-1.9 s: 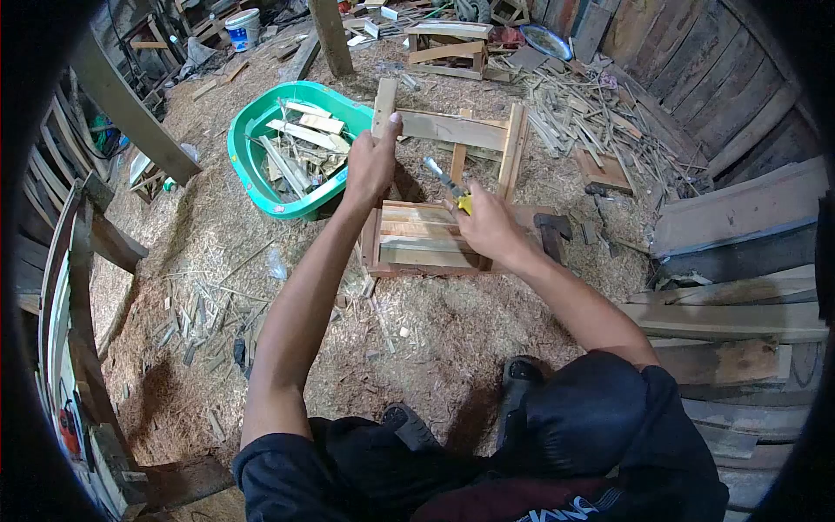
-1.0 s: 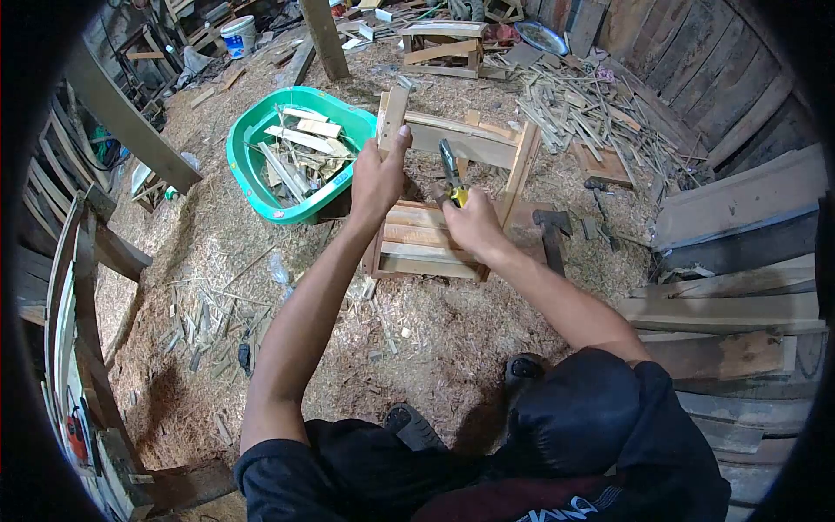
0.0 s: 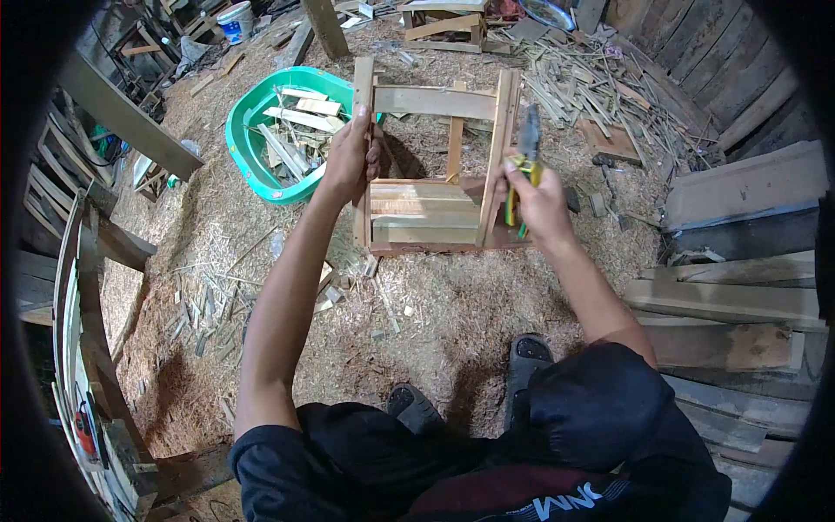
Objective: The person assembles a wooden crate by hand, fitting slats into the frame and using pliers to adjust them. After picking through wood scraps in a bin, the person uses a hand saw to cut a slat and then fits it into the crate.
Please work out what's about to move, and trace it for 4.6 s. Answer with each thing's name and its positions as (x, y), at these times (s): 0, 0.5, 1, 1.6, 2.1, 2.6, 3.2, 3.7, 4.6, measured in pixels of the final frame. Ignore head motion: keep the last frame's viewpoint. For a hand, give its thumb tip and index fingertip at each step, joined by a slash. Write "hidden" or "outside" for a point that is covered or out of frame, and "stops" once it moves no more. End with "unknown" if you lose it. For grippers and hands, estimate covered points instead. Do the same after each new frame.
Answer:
slatted wooden crate: (433, 163) (426, 171) (465, 195) (465, 176) (485, 170) (477, 163) (471, 152) (475, 154) (459, 161)
yellow-handled pliers: (524, 167) (529, 184) (505, 174) (573, 188) (611, 166) (577, 111) (553, 109) (612, 115) (557, 134)
left hand: (364, 109)/(380, 134) (316, 146)/(338, 169) (359, 147)/(381, 167) (355, 155)/(374, 172) (378, 160)/(396, 164) (409, 189)/(421, 204) (365, 112)/(408, 126) (434, 114)/(436, 117) (372, 134)/(378, 148)
right hand: (509, 164)/(503, 155) (514, 185)/(501, 196) (484, 187)/(479, 179) (549, 190)/(563, 186) (591, 157)/(586, 165) (550, 108)/(552, 116) (533, 105)/(537, 116) (584, 107)/(594, 118) (531, 126)/(543, 126)

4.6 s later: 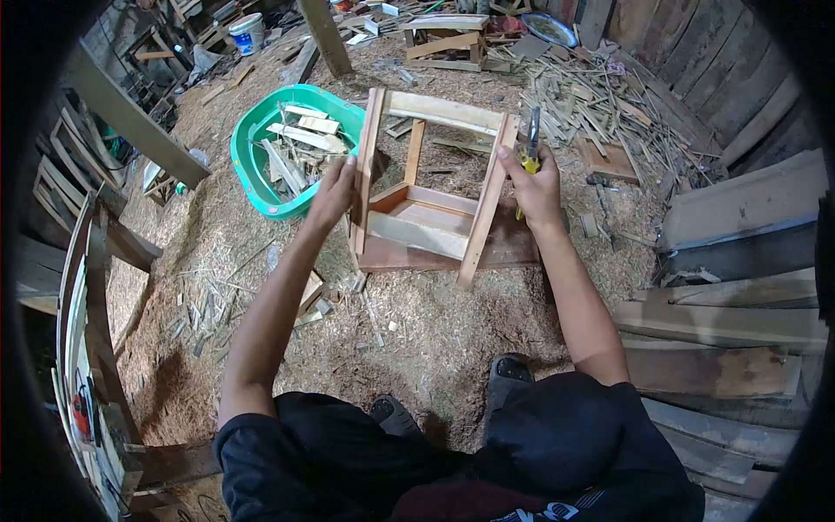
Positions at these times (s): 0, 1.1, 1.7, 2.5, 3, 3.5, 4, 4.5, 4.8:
slatted wooden crate: (431, 185) (437, 191) (436, 194) (440, 200) (441, 192) (442, 182) (448, 171) (442, 174) (418, 185)
yellow-handled pliers: (528, 157) (517, 169) (517, 201) (532, 161) (535, 190) (526, 205) (558, 199) (552, 210) (512, 204)
left hand: (351, 159)/(359, 171) (359, 162)/(394, 171) (394, 224)/(369, 194) (368, 146)/(371, 158) (352, 168)/(388, 175) (364, 174)/(390, 177) (449, 167)/(454, 181) (414, 159)/(416, 172) (343, 189)/(369, 190)
right hand: (500, 150)/(515, 148) (496, 169)/(501, 170) (478, 216)/(508, 196) (504, 153)/(519, 146) (522, 170)/(521, 173) (512, 186)/(508, 192) (540, 185)/(545, 183) (534, 200)/(535, 194) (496, 192)/(491, 193)

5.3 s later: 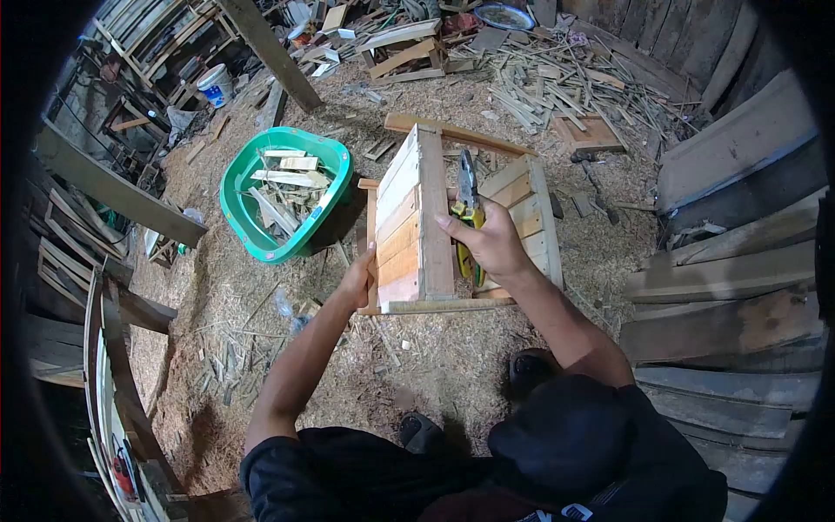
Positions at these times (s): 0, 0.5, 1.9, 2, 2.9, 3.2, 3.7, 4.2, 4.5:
slatted wooden crate: (450, 219) (402, 193) (426, 185) (422, 187) (410, 224) (410, 227) (415, 194) (442, 173) (448, 176)
yellow-handled pliers: (468, 213) (485, 186) (498, 200) (481, 209) (497, 219) (487, 229) (466, 156) (439, 200) (443, 204)
left hand: (375, 244)/(394, 247) (325, 207)/(349, 202) (429, 179)/(436, 172) (396, 173)/(420, 173) (333, 224)/(355, 219) (330, 224)/(353, 218) (319, 213)/(347, 214) (372, 217)/(376, 210) (380, 212)/(387, 211)
right hand: (441, 218)/(443, 198) (461, 180)/(463, 182) (473, 224)/(480, 212) (457, 234)/(461, 225) (474, 201)/(477, 211) (467, 220)/(467, 213) (435, 170)/(447, 171) (440, 212)/(441, 192) (442, 218)/(445, 195)

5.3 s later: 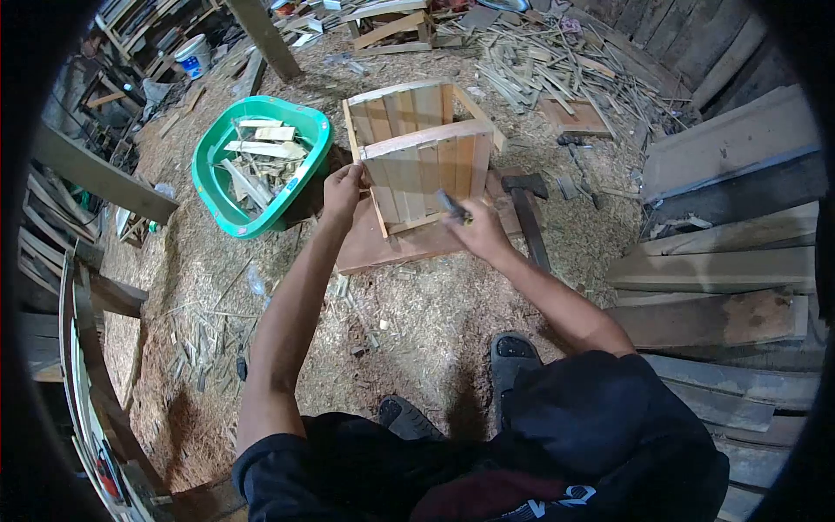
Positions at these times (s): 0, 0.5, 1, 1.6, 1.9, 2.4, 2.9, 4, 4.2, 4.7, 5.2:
yellow-handled pliers: (458, 211) (483, 214) (507, 203) (568, 132) (568, 132) (568, 132) hidden hidden hidden hidden hidden
wide pale wooden slat: (592, 65) (592, 65) (592, 65) (592, 65) (592, 65) (592, 65) (592, 65) (592, 65) (592, 65) (598, 56) outside
left hand: (358, 160)/(370, 167) (443, 218)/(440, 213) (494, 184)/(491, 183) unknown
right hand: (443, 225)/(455, 214) (481, 223)/(489, 211) (518, 191)/(529, 177) unknown

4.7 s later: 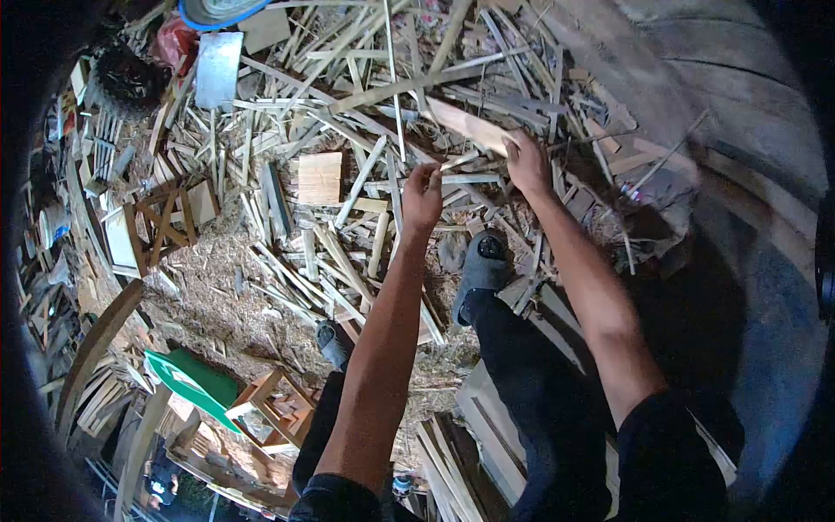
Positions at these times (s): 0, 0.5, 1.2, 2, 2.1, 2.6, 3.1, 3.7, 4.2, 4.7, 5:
wide pale wooden slat: (470, 127) (296, 264) hidden outside outside outside outside outside outside outside outside
left hand: (438, 171)/(438, 167) (207, 252)/(214, 234) unknown
right hand: (506, 140)/(509, 136) (392, 297)/(408, 274) unknown

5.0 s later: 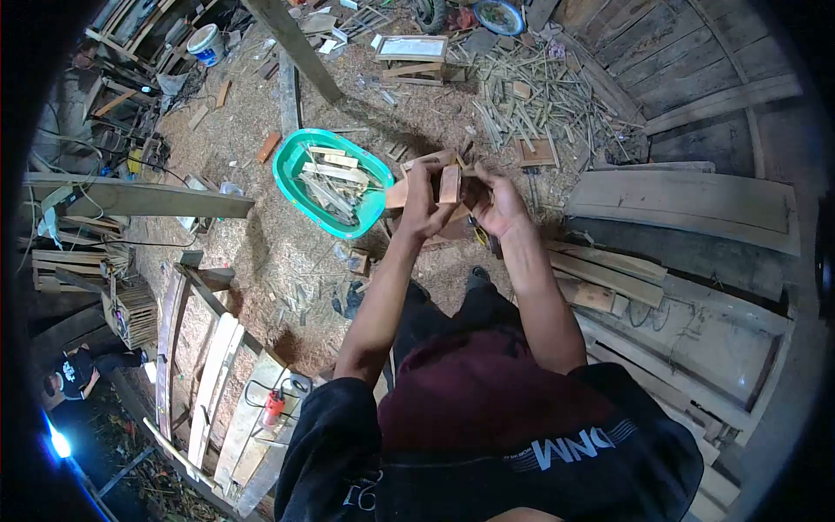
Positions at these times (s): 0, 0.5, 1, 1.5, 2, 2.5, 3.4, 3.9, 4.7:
wide pale wooden slat: (424, 189) (469, 199) (443, 220) (442, 191) (452, 189) (445, 191) (446, 191) (448, 193) (452, 217)
left hand: (458, 197)/(444, 168) (484, 218)/(474, 204) (447, 184)/(463, 203) (413, 176)/(421, 165) (426, 191)/(425, 190) (414, 196)/(413, 200) (420, 198)/(413, 193) (419, 202)/(416, 199) (425, 228)/(423, 217)
right hand: (480, 165)/(468, 168) (496, 189)/(493, 192) (468, 176)/(463, 178) (474, 178)/(484, 178) (476, 181)/(477, 177) (468, 185)/(470, 180) (472, 181)/(478, 181) (478, 181)/(478, 180) (482, 205)/(482, 203)

